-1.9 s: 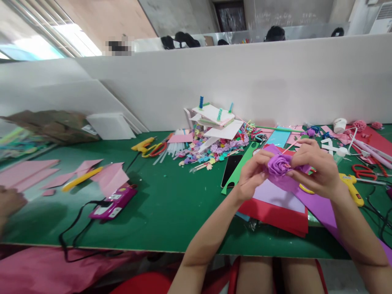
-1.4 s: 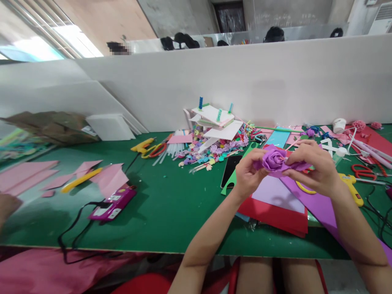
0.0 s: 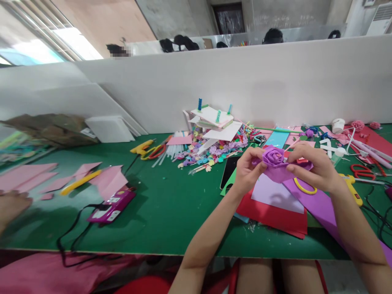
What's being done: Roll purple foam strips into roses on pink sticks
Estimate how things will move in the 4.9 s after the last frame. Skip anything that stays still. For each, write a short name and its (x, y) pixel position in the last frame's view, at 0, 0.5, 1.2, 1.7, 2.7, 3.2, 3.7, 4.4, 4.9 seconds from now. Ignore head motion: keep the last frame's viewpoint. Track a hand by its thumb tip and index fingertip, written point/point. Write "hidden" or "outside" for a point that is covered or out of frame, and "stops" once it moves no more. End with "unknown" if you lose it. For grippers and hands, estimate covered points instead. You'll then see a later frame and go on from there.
purple foam rose on a pink stick: (274, 158) (272, 155) (277, 153) (276, 155) (270, 155) (273, 156) (274, 159) (273, 159) (268, 178)
left hand: (266, 165)/(264, 162) (271, 164)/(264, 164) (270, 163)/(266, 161) (269, 166)/(271, 161) (262, 159)/(258, 159) (267, 163)/(265, 158) (265, 167)/(264, 161) (273, 176)/(267, 161) (266, 186)/(259, 177)
right hand: (286, 169)/(288, 169) (274, 170)/(278, 168) (284, 160)/(284, 161) (281, 159)/(282, 154) (281, 165)/(277, 166) (281, 162)/(278, 163) (282, 168)/(282, 167) (282, 165)/(281, 166) (277, 183)/(279, 182)

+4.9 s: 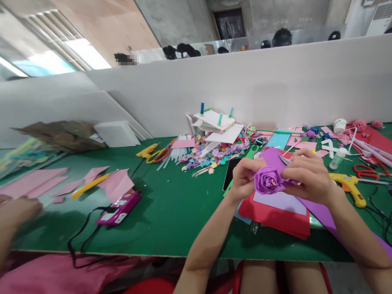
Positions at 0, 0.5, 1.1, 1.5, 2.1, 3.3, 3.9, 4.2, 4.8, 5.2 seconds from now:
purple foam rose on a pink stick: (269, 180) (263, 173) (276, 166) (276, 158) (272, 157) (271, 156) (265, 155) (267, 156) (265, 159) (267, 163)
left hand: (267, 187)/(260, 178) (261, 175)/(263, 173) (268, 169)/(266, 169) (273, 174)/(270, 164) (265, 162)/(258, 162) (261, 165)/(261, 166) (254, 164)/(254, 157) (269, 168)/(259, 157) (260, 166)/(259, 153) (260, 168)/(255, 167)
right hand: (278, 185)/(280, 183) (282, 181)/(279, 179) (281, 176)/(285, 177) (282, 166)/(285, 159) (284, 166)/(285, 167) (273, 171)/(281, 168) (274, 170)/(277, 171) (275, 170)/(278, 169) (276, 169)/(274, 167) (275, 176)/(274, 176)

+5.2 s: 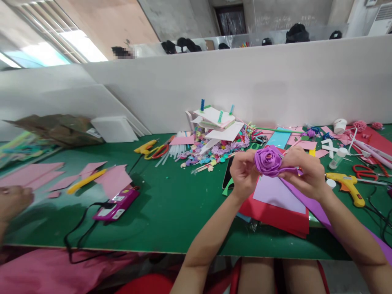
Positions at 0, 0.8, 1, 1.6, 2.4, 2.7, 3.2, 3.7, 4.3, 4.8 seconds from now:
purple foam rose on a pink stick: (268, 161) (271, 162) (271, 163) (267, 165) (266, 162) (264, 161) (264, 159) (270, 169) (271, 162) (273, 156)
left hand: (261, 166)/(256, 164) (267, 176)/(266, 163) (260, 170)/(266, 163) (261, 170)/(256, 170) (257, 168)/(254, 169) (257, 166)/(253, 167) (257, 161)/(252, 165) (267, 173)/(262, 168) (260, 169)/(266, 162) (271, 166)/(270, 163)
right hand: (277, 174)/(276, 173) (276, 175)/(279, 172) (276, 175)/(280, 174) (280, 179)/(279, 180) (282, 170)/(280, 175) (279, 160)/(278, 171) (275, 171)/(271, 170) (279, 178)/(281, 176) (278, 169)/(281, 168) (278, 165)/(283, 163)

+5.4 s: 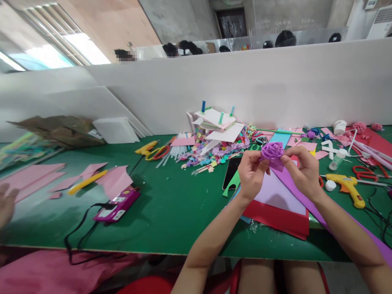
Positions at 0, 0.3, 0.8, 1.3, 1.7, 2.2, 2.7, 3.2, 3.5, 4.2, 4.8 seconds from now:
purple foam rose on a pink stick: (273, 153) (274, 153) (281, 151) (278, 153) (277, 151) (274, 158) (282, 175) (266, 171) (237, 176) (272, 196) (275, 203)
left hand: (269, 159)/(262, 161) (268, 160)/(263, 160) (273, 158)/(275, 161) (280, 167)/(272, 158) (275, 162)/(269, 164) (270, 165)/(262, 167) (274, 179)/(270, 178) (266, 181)/(262, 177) (239, 166)/(250, 175) (273, 199)/(270, 207) (280, 209)/(276, 211)
right hand: (281, 157)/(282, 160) (280, 157)/(283, 159) (281, 158)/(292, 145) (278, 158)/(294, 141) (278, 155)/(291, 138) (273, 172)/(266, 157) (271, 184)/(267, 178) (257, 196)/(251, 156) (255, 182)/(247, 180) (295, 255)/(291, 263) (297, 263)/(290, 282)

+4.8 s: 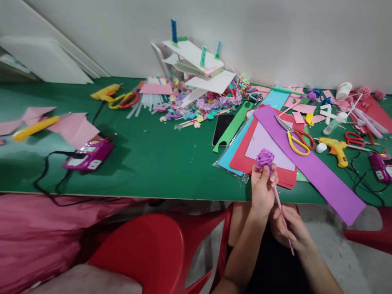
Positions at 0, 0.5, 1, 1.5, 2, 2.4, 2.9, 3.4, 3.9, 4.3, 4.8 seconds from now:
purple foam rose on a pink stick: (266, 160) (289, 219) (302, 198) (294, 150) (283, 139) (286, 143) (287, 148) (286, 146) stops
left hand: (272, 164)/(267, 167) (282, 225)/(271, 231) (288, 202)/(299, 200) (282, 155)/(287, 151) (277, 147)/(278, 132) (280, 143)/(275, 145) (279, 148)/(277, 155) (276, 149)/(280, 152) (273, 148)/(275, 154) (277, 148)/(280, 158) (281, 155)/(279, 145)
right hand: (279, 206)/(271, 218) (290, 222)/(287, 201) (284, 219)/(272, 183) (282, 152)/(280, 146) (275, 138)/(277, 137) (278, 144)/(278, 145) (276, 149)/(277, 151) (277, 147)/(279, 146) (275, 147)/(274, 144) (277, 147)/(278, 147) (281, 142)/(277, 145)

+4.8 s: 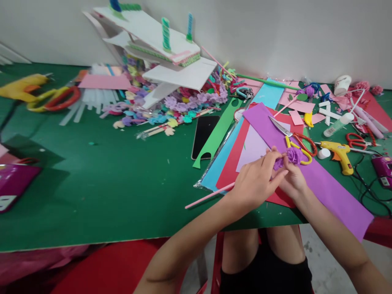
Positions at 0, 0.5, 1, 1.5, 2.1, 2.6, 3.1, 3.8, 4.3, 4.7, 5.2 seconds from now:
purple foam rose on a pink stick: (292, 157) (290, 158) (291, 165) (334, 146) (330, 197) (312, 190) (314, 180) (268, 141) (268, 144) (261, 138) (269, 141)
left hand: (284, 171)/(280, 158) (273, 165)/(275, 166) (282, 167)/(273, 172) (279, 157)/(278, 155) (293, 200)/(298, 159) (293, 194)/(301, 167) (309, 182)/(287, 193) (259, 144)/(260, 144) (258, 148)/(258, 151) (249, 145)/(252, 139) (255, 148)/(258, 138)
right hand: (284, 156)/(279, 158) (281, 161)/(280, 160) (281, 174)/(276, 160) (314, 155)/(295, 141) (300, 192)/(297, 196) (291, 207)/(290, 202) (291, 198)/(295, 185) (308, 114)/(308, 109) (292, 117)/(292, 112) (262, 167)/(267, 140) (254, 149)/(256, 146)

